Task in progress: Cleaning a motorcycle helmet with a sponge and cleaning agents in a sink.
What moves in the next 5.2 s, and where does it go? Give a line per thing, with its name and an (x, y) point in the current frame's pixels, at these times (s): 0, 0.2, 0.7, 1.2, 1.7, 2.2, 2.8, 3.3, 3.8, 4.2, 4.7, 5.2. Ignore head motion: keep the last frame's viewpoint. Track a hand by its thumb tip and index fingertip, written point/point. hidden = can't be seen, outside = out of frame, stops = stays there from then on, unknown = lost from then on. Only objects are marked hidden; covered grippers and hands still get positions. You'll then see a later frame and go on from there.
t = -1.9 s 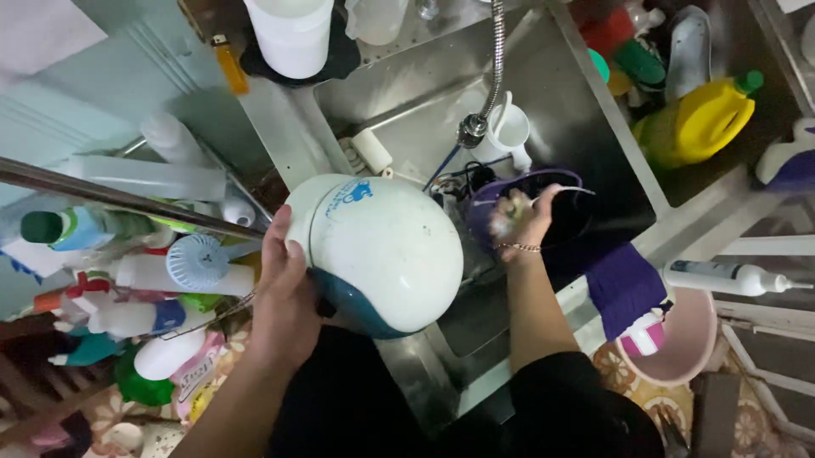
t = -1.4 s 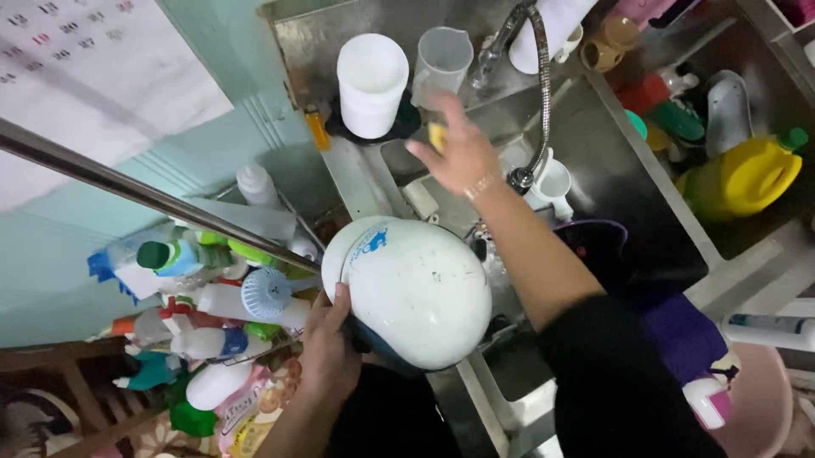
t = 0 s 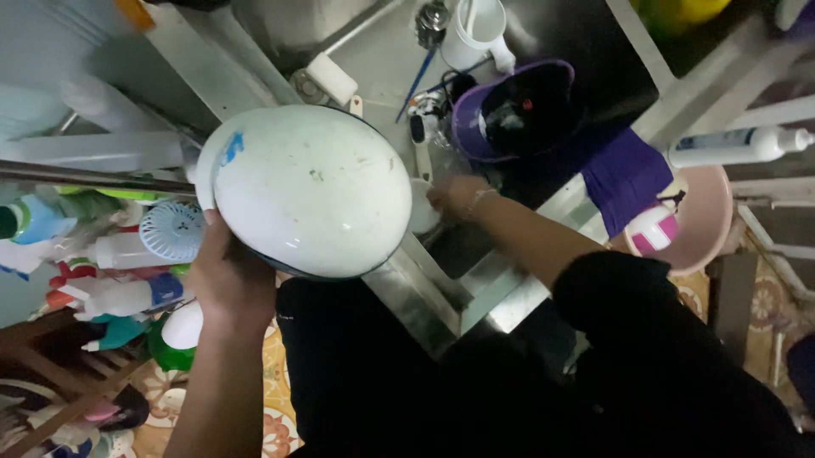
white and blue motorcycle helmet: (307, 191) (305, 191) (314, 206) (456, 224) (507, 243) (506, 217) (490, 221) (496, 252) (499, 243) (495, 246) (497, 250) (501, 250)
yellow sponge: (472, 163) (462, 167) (504, 172) (565, 179) (566, 226) (520, 248) (490, 244) (533, 199) (541, 158) (507, 220) (543, 199) (602, 151)
left hand: (211, 208)/(239, 177) (207, 212)/(242, 182) (217, 220)/(253, 192) (478, 275)/(436, 193) (536, 295)/(506, 207) (524, 273)/(507, 190) (511, 282)/(501, 214) (521, 296)/(513, 214) (522, 291)/(506, 227) (523, 296)/(511, 226) (523, 294)/(512, 227) (521, 301)/(516, 220)
right hand: (448, 217)/(435, 202) (467, 200)/(452, 167) (421, 209)/(415, 205) (558, 190)/(573, 163) (550, 236)/(554, 210) (540, 223)/(542, 204) (509, 240)/(512, 202) (531, 174)/(529, 148) (539, 182)/(529, 161) (529, 199)/(519, 173) (546, 176)/(539, 153) (575, 157)/(579, 144)

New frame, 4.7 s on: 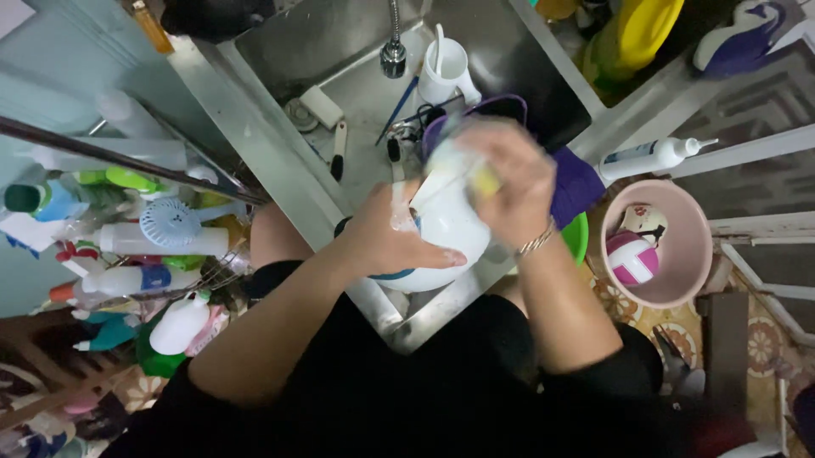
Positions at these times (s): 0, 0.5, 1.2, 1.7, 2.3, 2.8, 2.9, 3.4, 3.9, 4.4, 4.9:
white and blue motorcycle helmet: (441, 221) (443, 220) (433, 213) (439, 204) (410, 201) (413, 216) (416, 211) (422, 231) (421, 222) (409, 214) (364, 206)
yellow sponge: (471, 173) (514, 133) (465, 137) (477, 134) (460, 125) (401, 174) (447, 124) (399, 165) (452, 133) (466, 141) (475, 144)
left hand: (460, 258)/(455, 204) (457, 262)/(457, 198) (456, 249)/(449, 197) (450, 254)/(445, 197) (409, 272)/(407, 208) (412, 275)/(415, 209) (412, 278)/(413, 207) (423, 285)/(424, 228) (416, 290)/(419, 225) (396, 291)/(397, 227) (358, 290)/(345, 217)
right hand: (473, 154)/(464, 134) (495, 139)/(496, 128) (456, 141)/(477, 103) (463, 153)/(455, 140) (450, 145)/(446, 134) (414, 185)/(395, 171) (448, 138)/(439, 124) (419, 188)/(400, 166) (457, 140)/(452, 126) (460, 165)/(452, 151) (471, 145)/(479, 117)

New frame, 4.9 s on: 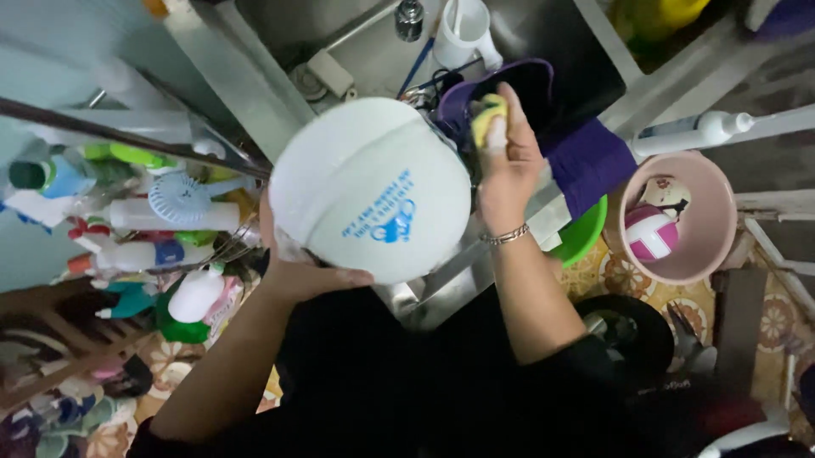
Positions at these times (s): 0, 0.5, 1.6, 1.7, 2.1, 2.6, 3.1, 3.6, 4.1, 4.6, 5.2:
white and blue motorcycle helmet: (369, 191) (268, 202) (462, 197) (464, 197) (469, 193) (469, 213) (466, 218) (466, 225) (461, 233) (466, 231) (463, 238)
yellow sponge: (490, 122) (411, 175) (529, 206) (515, 211) (478, 226) (512, 194) (523, 181) (494, 241) (500, 237) (516, 195) (515, 220)
left hand: (364, 280)/(349, 202) (197, 246)/(231, 203) (441, 274)/(441, 217) (457, 270)/(449, 220) (467, 277)/(458, 233) (448, 296)/(439, 248) (434, 299)/(429, 267) (432, 287)/(423, 269) (427, 294)/(417, 268) (425, 287)/(411, 280) (430, 294)/(421, 273)
right hand: (486, 123)/(495, 91) (421, 193)/(434, 148) (512, 215)/(531, 186) (502, 218)/(520, 192) (501, 240)/(512, 217) (508, 202)/(503, 186) (512, 215)/(518, 201) (490, 252)/(490, 238) (505, 222)/(507, 211) (508, 189)/(502, 177) (509, 201)/(504, 192)

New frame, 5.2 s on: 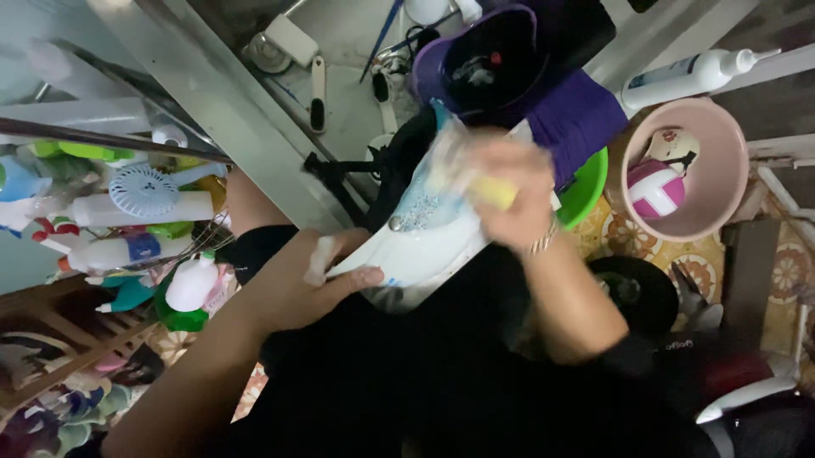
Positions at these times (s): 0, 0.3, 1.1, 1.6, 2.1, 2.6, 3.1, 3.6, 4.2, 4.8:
white and blue motorcycle helmet: (420, 209) (416, 206) (417, 204) (419, 196) (424, 189) (430, 188) (434, 169) (403, 188) (361, 191) (357, 185)
yellow sponge: (479, 184) (464, 199) (475, 179) (481, 171) (490, 166) (491, 217) (435, 260) (458, 215) (435, 207) (414, 221)
left hand: (382, 272)/(380, 248) (380, 271)/(378, 250) (378, 263)/(376, 247) (384, 258)/(378, 251) (393, 251)/(388, 239) (404, 261)/(397, 244) (406, 266)/(397, 231) (388, 234)/(398, 219) (348, 223)/(356, 205) (341, 213)/(344, 196)
right hand: (471, 164)/(464, 154) (463, 180)/(456, 160) (467, 169)/(453, 157) (468, 175)/(459, 161) (474, 182)/(466, 179) (465, 220)/(462, 219) (438, 258)/(432, 250) (460, 180)/(448, 170) (427, 172)/(417, 166) (407, 183)/(398, 178)

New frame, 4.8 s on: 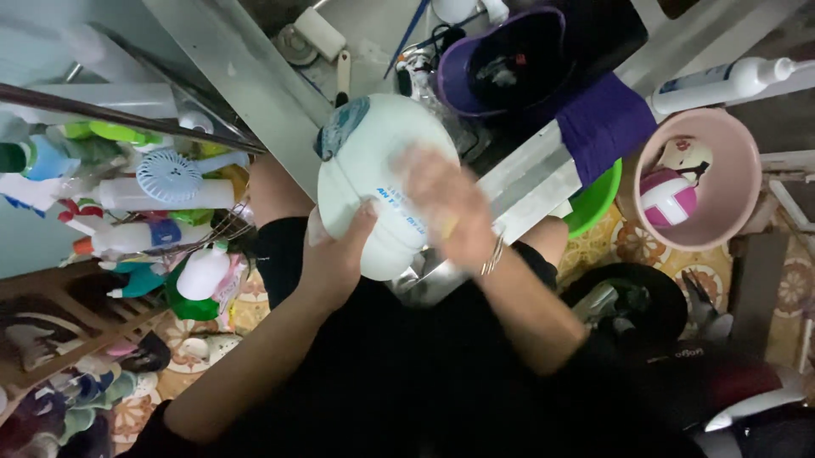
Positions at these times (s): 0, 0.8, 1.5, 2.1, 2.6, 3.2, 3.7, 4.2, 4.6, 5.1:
yellow sponge: (442, 220) (467, 177) (427, 211) (423, 194) (452, 160) (427, 129) (428, 152) (412, 201) (440, 170) (436, 199)
left hand: (369, 210)/(371, 193) (368, 202)/(370, 186) (384, 213)/(370, 193) (349, 236)/(330, 207) (340, 245)/(313, 223) (344, 249)/(324, 224) (344, 251)/(331, 228) (349, 251)/(335, 228) (346, 252)/(332, 229) (346, 252)/(327, 231)
right hand: (437, 183)/(427, 178) (442, 165)/(433, 153) (412, 209)/(408, 197) (425, 177)/(413, 163) (429, 158)/(418, 153) (403, 131)/(386, 128) (399, 172)/(390, 161) (391, 171)/(394, 177) (400, 187)/(398, 186) (436, 187)/(423, 187)

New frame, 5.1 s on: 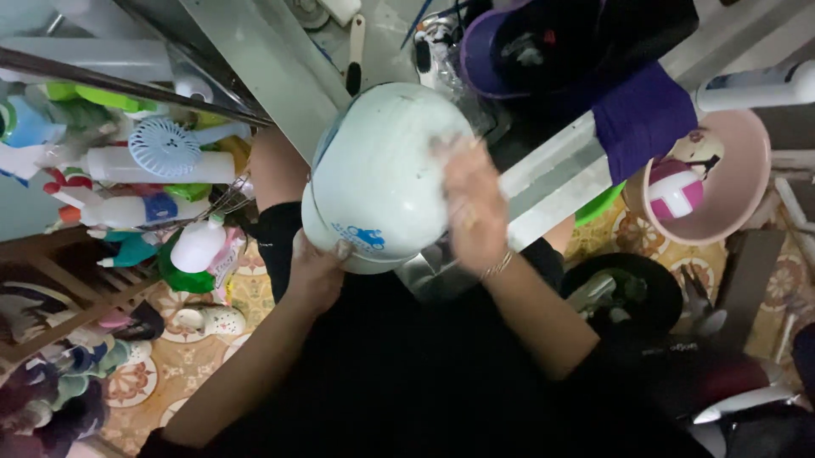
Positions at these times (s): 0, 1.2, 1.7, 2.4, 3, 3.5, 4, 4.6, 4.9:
white and blue motorcycle helmet: (386, 177) (346, 174) (451, 159) (476, 199) (507, 216) (498, 210) (490, 209) (488, 176) (495, 188)
yellow sponge: (458, 197) hidden (537, 144) (541, 147) (555, 140) (509, 220) (549, 150) (551, 125) (552, 114)
left hand: (351, 242)/(331, 218) (259, 180)/(284, 144) (422, 242)/(412, 169) (458, 286)/(445, 245) (478, 299)/(455, 271) (479, 294)/(448, 270) (470, 293)/(437, 275) (440, 275)/(436, 258) (464, 257)/(443, 188)
right hand: (460, 185)/(445, 183) (434, 157)/(435, 142) (531, 161)/(545, 132) (534, 151)/(536, 136) (541, 152)/(546, 135) (504, 232)/(512, 220) (544, 158)/(542, 143) (542, 142)/(516, 124) (570, 139)/(534, 124)

